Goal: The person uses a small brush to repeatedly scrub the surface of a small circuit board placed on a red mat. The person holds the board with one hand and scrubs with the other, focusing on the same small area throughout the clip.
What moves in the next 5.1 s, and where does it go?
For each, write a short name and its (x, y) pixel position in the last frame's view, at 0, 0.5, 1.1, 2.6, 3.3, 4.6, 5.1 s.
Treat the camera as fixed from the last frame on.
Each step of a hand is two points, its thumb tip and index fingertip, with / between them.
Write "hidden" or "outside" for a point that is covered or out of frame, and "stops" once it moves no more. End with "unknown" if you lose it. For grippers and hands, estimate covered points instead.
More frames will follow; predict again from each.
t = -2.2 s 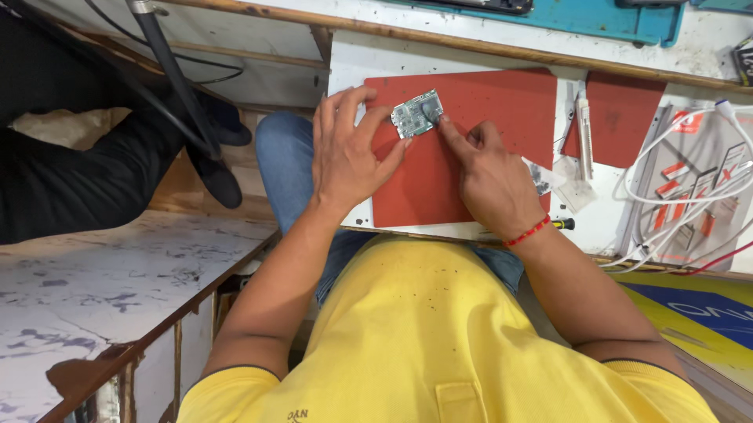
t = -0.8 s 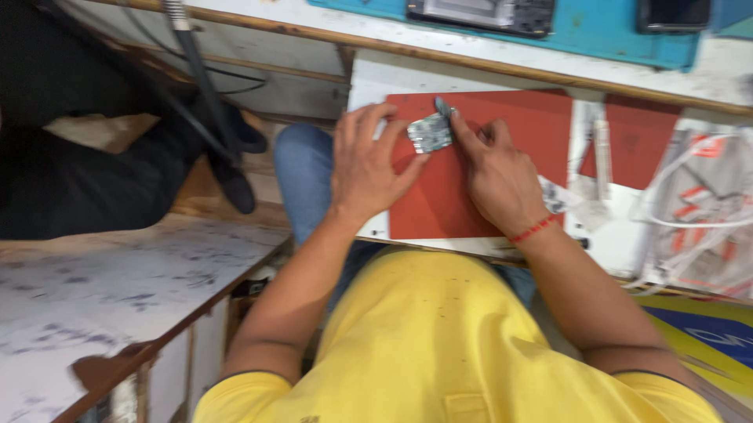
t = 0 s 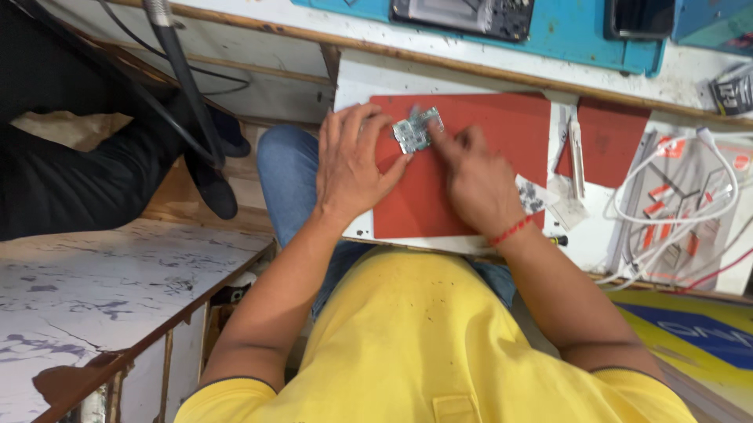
small cleaning brush: (424, 120) (434, 115) (411, 141) (426, 120) (420, 131) (427, 120) (415, 123)
right hand: (457, 162)/(431, 127) (464, 168)/(443, 128) (456, 178)/(421, 137) (458, 166)/(433, 126) (457, 175)/(433, 140) (453, 162)/(429, 129) (451, 164)/(424, 127)

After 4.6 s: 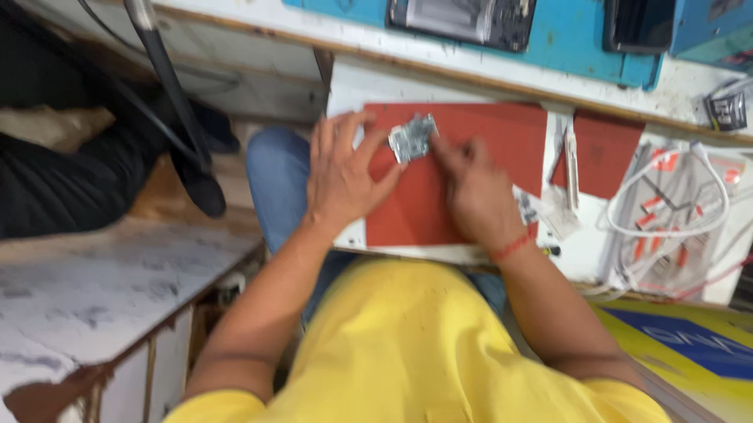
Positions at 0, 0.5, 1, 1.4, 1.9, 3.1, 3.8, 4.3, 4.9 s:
small cleaning brush: (427, 129) (415, 132) (410, 141) (418, 128) (399, 132) (435, 121) (417, 138) (412, 140) (418, 129)
right hand: (453, 174)/(430, 138) (450, 176)/(424, 136) (450, 183)/(418, 147) (451, 174)/(428, 136) (440, 179)/(412, 141) (456, 166)/(440, 132) (450, 175)/(425, 138) (449, 179)/(422, 141) (450, 177)/(426, 136)

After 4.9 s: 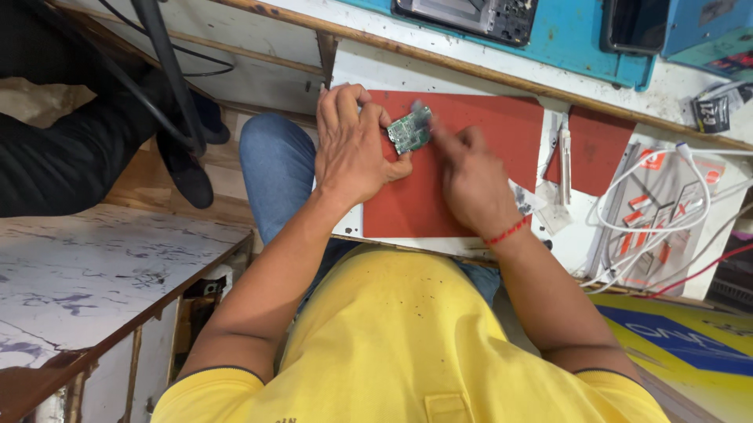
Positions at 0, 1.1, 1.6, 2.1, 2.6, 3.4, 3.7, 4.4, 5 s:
small cleaning brush: (425, 115) (414, 144) (404, 143) (430, 122) (409, 139) (433, 135) (432, 133) (435, 113) (411, 140)
right hand: (454, 163)/(433, 122) (441, 175)/(414, 139) (444, 176)/(414, 143) (455, 167)/(430, 132) (447, 171)/(420, 139) (460, 165)/(439, 125) (460, 166)/(436, 124) (466, 152)/(443, 110) (455, 177)/(422, 140)

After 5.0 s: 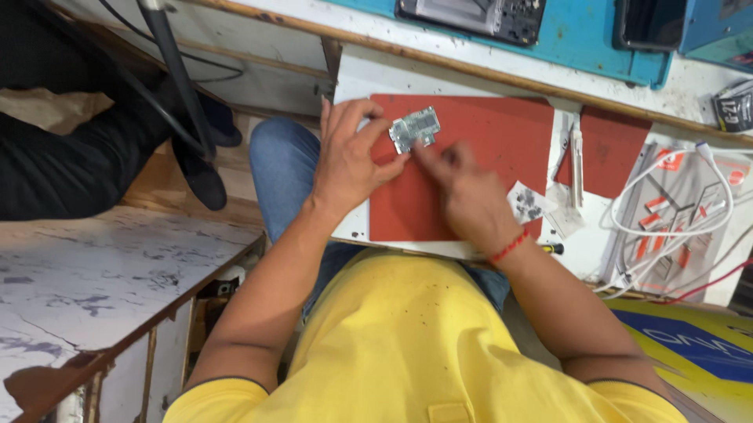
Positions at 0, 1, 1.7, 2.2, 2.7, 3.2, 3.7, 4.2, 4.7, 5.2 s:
small cleaning brush: (409, 141) (414, 119) (424, 108) (427, 106) (429, 105) (417, 132) (416, 140) (421, 124) (416, 126) (407, 143)
left hand: (399, 158)/(388, 125) (394, 157)/(382, 123) (400, 155)/(385, 120) (401, 153)/(389, 118) (403, 151)/(388, 118) (402, 150)/(388, 119) (393, 149)/(377, 109) (403, 153)/(385, 122) (403, 155)/(381, 127) (407, 157)/(386, 128)
right hand: (454, 178)/(420, 141) (448, 163)/(424, 125) (453, 160)/(430, 122) (460, 154)/(437, 117) (462, 153)/(437, 116) (468, 174)/(435, 142) (443, 168)/(416, 138) (456, 166)/(430, 130) (452, 165)/(424, 129) (445, 180)/(417, 148)

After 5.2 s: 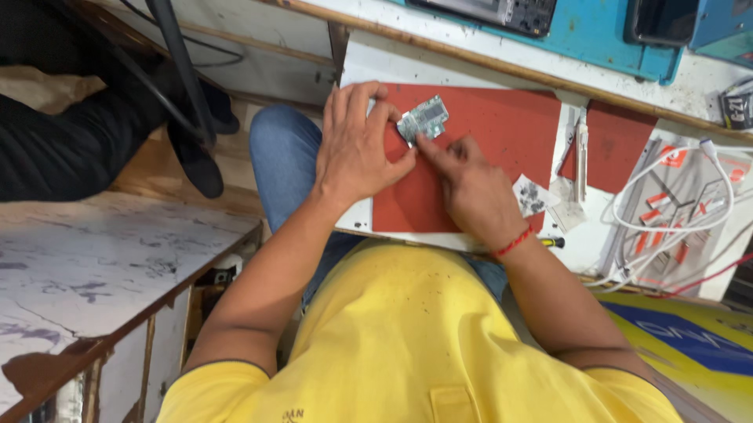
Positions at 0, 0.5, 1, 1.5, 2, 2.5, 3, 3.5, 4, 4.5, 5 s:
small cleaning brush: (412, 134) (426, 105) (425, 114) (422, 123) (403, 137) (399, 140) (425, 130) (428, 108) (432, 99) (399, 116) (403, 126)
left hand: (412, 148)/(393, 118) (405, 136)/(385, 101) (407, 153)/(388, 118) (404, 150)/(385, 116) (401, 151)/(384, 119) (401, 152)/(385, 119) (406, 160)/(389, 127) (400, 152)/(382, 123) (396, 146)/(381, 114) (397, 143)/(381, 101) (395, 140)/(382, 100)
right hand: (449, 174)/(422, 139) (448, 139)/(432, 102) (449, 152)/(433, 118) (443, 153)/(430, 118) (441, 176)/(413, 139) (442, 182)/(413, 146) (458, 170)/(432, 129) (455, 156)/(433, 117) (452, 150)/(437, 110) (437, 158)/(408, 120) (440, 162)/(412, 128)

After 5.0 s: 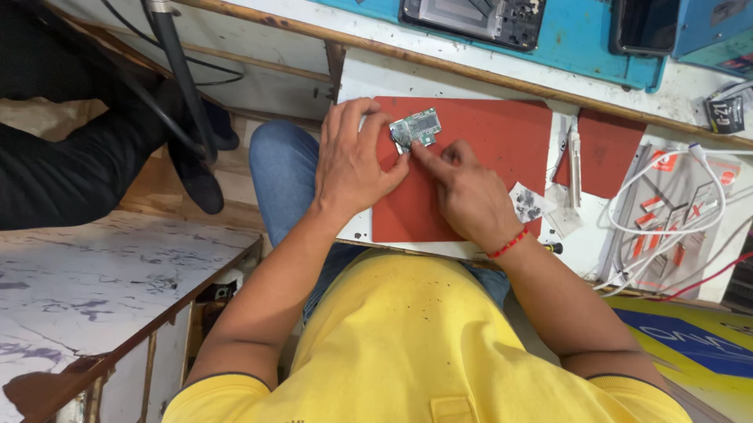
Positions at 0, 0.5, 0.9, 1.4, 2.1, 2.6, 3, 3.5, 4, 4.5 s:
small cleaning brush: (408, 141) (407, 152) (417, 114) (431, 113) (436, 128) (429, 125) (418, 139) (423, 141) (445, 109) (435, 114)
right hand: (445, 174)/(417, 142) (435, 175)/(406, 138) (450, 164)/(425, 126) (460, 164)/(441, 127) (460, 168)/(443, 128) (454, 167)/(433, 133) (458, 179)/(427, 144) (460, 177)/(431, 141) (469, 158)/(452, 120) (463, 161)/(443, 119)

